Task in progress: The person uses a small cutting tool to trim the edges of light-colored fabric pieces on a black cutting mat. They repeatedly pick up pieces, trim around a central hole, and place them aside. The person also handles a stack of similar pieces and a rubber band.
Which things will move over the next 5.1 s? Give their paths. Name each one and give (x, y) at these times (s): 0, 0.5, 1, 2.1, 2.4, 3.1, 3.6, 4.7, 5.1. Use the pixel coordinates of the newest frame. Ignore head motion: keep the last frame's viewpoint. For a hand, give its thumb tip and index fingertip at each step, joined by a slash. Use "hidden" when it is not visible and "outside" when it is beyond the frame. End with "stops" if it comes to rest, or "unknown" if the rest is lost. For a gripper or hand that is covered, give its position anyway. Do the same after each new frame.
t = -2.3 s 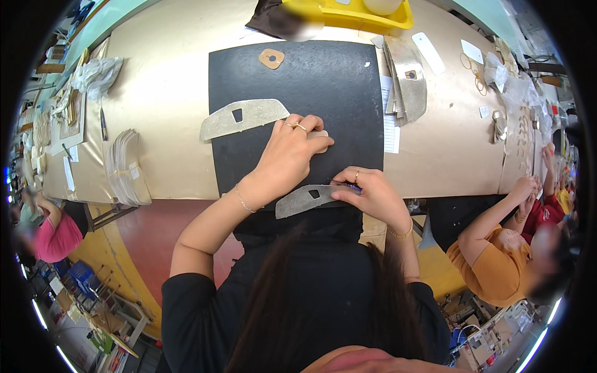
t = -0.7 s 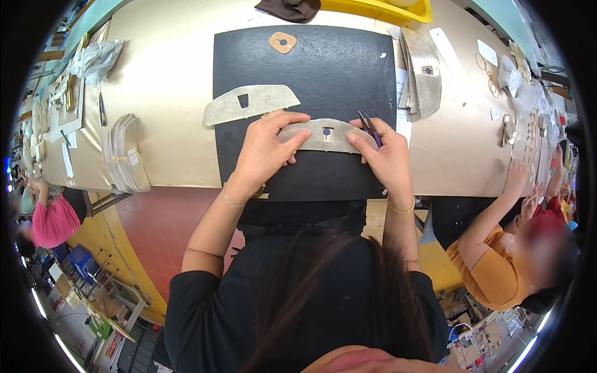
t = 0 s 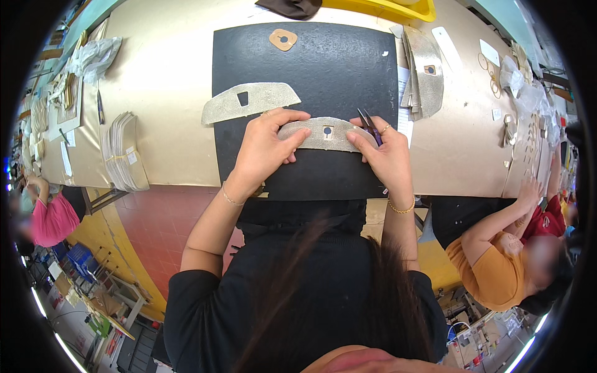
curved metallic fabric piece with cutout: (326, 135) (327, 134) (327, 134) (331, 134) (330, 133) (327, 134) (328, 133) (413, 75) (410, 76)
curved metallic fabric piece with cutout: (249, 99) (249, 99) (249, 99) (249, 99) (249, 99) (249, 99) (249, 99) (261, 95) (279, 105)
purple thread snips: (370, 128) (369, 127) (366, 125) (362, 119) (362, 119) (357, 115) (358, 115) (447, 124) (381, 129)
left hand: (307, 132)/(307, 120) (308, 131)/(307, 119) (308, 131)/(307, 118) (300, 154)/(330, 140) (299, 155)/(329, 141) (299, 155)/(320, 134) (302, 161)/(324, 144) (253, 111)/(250, 94) (259, 97)/(271, 99)
right hand: (347, 134)/(352, 124) (349, 135)/(354, 125) (348, 131)/(354, 121) (341, 131)/(355, 123) (340, 130)/(352, 124) (335, 129)/(353, 123) (336, 129)/(352, 123) (429, 109)/(441, 104) (356, 122)/(370, 103)

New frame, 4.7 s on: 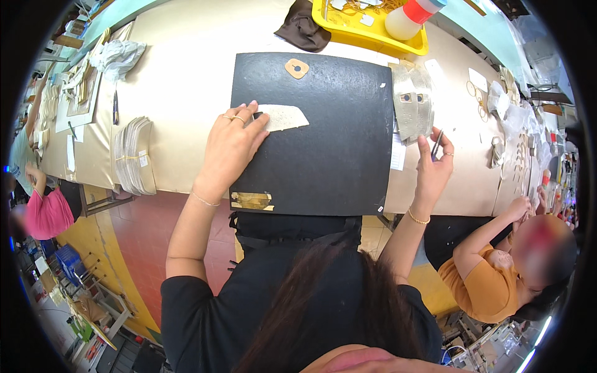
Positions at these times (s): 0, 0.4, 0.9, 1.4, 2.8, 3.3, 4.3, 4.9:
curved metallic fabric piece with cutout: (273, 117) (290, 126) (317, 134) (315, 141) (323, 141) (313, 141) (314, 158) (315, 164)
purple thread snips: (437, 147) (377, 151) (339, 160) (336, 163) (343, 162) (350, 155) (342, 159) (341, 161)
left hand: (264, 131)/(263, 115) (273, 117)/(283, 120) (296, 123)/(308, 124) (301, 126)/(311, 126) (308, 128)/(316, 127) (307, 134)/(305, 115) (310, 147)/(321, 141) (311, 150)/(324, 149)
right hand: (420, 134)/(431, 129) (356, 145)/(368, 129) (328, 167)/(334, 144) (325, 172)/(330, 152) (333, 165)/(336, 151) (342, 161)/(347, 144) (336, 167)/(339, 150) (339, 169)/(341, 155)

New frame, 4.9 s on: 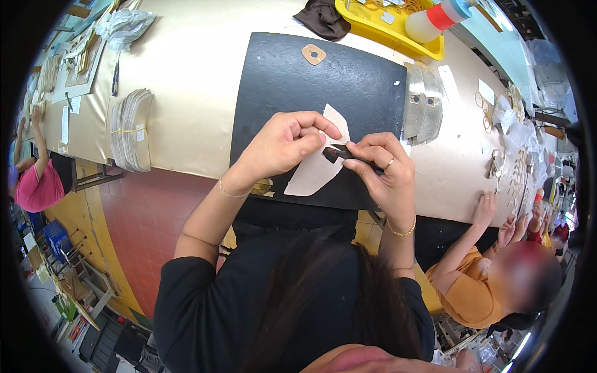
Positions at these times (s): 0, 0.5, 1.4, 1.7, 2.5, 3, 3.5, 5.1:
curved metallic fabric piece with cutout: (324, 153) (326, 154) (325, 157) (331, 152) (333, 115) (337, 119) (336, 121) (313, 114)
purple thread snips: (351, 153) (349, 153) (347, 154) (356, 149) (368, 144) (368, 137) (367, 137) (385, 136)
left hand: (321, 139)/(334, 138) (325, 139)/(336, 138) (328, 141)/(338, 142) (328, 137)/(340, 121) (316, 120)/(333, 101) (320, 128)/(336, 107) (324, 130)/(336, 108) (327, 147)/(325, 133)
right hand: (347, 161)/(352, 147) (347, 160)/(351, 148) (346, 161)/(352, 150) (356, 154)/(361, 145) (353, 141)/(366, 128) (361, 139)/(370, 131) (361, 140)/(369, 132) (366, 134)/(370, 124)

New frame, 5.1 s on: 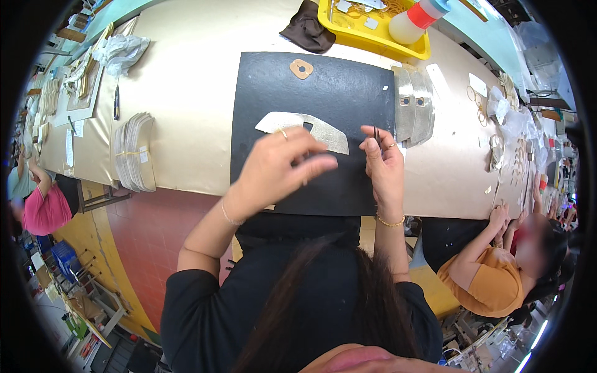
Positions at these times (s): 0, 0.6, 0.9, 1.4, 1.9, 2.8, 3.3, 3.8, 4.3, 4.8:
curved metallic fabric piece with cutout: (304, 127) (300, 130) (297, 132) (290, 150) (298, 149) (308, 164) (320, 155) (321, 123) stops
purple thread snips: (378, 141) (339, 141) (320, 142) (291, 144) (305, 151) (332, 165) (356, 161) (364, 128) stops
tan patch with keyhole: (301, 69) (286, 60) (284, 54) (296, 76) (310, 114) (321, 122) stops
left hand: (321, 157)/(317, 144) (271, 65)/(278, 55) (276, 58)/(279, 47) (292, 68)/(290, 60) (297, 102)/(297, 90) (275, 163)/(264, 156) (300, 158)/(290, 152) (303, 129)/(301, 115) stops
right hand: (359, 141)/(363, 131) (301, 138)/(317, 115) (299, 139)/(305, 130) (296, 155)/(297, 144) (299, 158)/(301, 147) (324, 170)/(327, 160) (340, 157)/(344, 150) (345, 125)/(348, 117) stops

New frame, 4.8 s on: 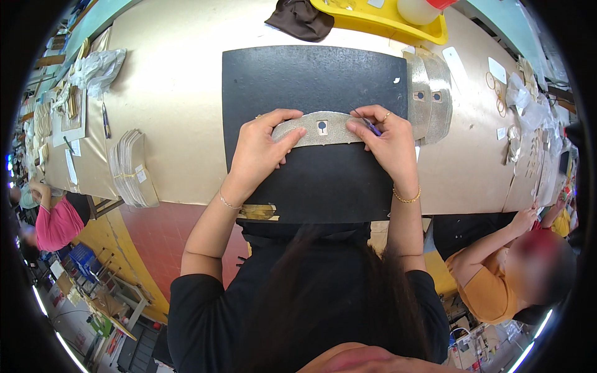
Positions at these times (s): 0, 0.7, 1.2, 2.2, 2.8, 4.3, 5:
curved metallic fabric piece with cutout: (321, 129) (321, 128) (326, 127) (325, 124) (415, 97) hidden hidden
purple thread snips: (369, 126) (368, 124) (365, 124) (373, 132) (428, 132) (352, 126) (352, 126)
stack of metallic fabric pieces: (434, 98) (434, 98) (434, 98) (434, 98) (434, 98) (440, 93) (431, 77)
left hand: (304, 131)/(299, 116) (304, 131)/(299, 115) (302, 141)/(314, 122) (305, 154)/(319, 123) (295, 141)/(302, 111) (320, 135)/(317, 116) (318, 132)/(317, 113)
right hand: (350, 123)/(354, 112) (349, 123)/(354, 112) (349, 121)/(354, 112) (360, 126)/(365, 118) (416, 120)/(423, 119) (426, 91)/(464, 83) (420, 88)/(455, 82)

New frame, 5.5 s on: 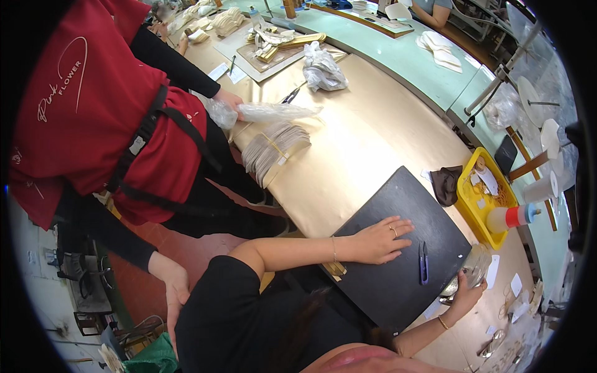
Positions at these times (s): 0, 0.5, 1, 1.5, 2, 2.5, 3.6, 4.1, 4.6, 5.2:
right hand: (462, 272)/(484, 277) (460, 268)/(483, 265) stops

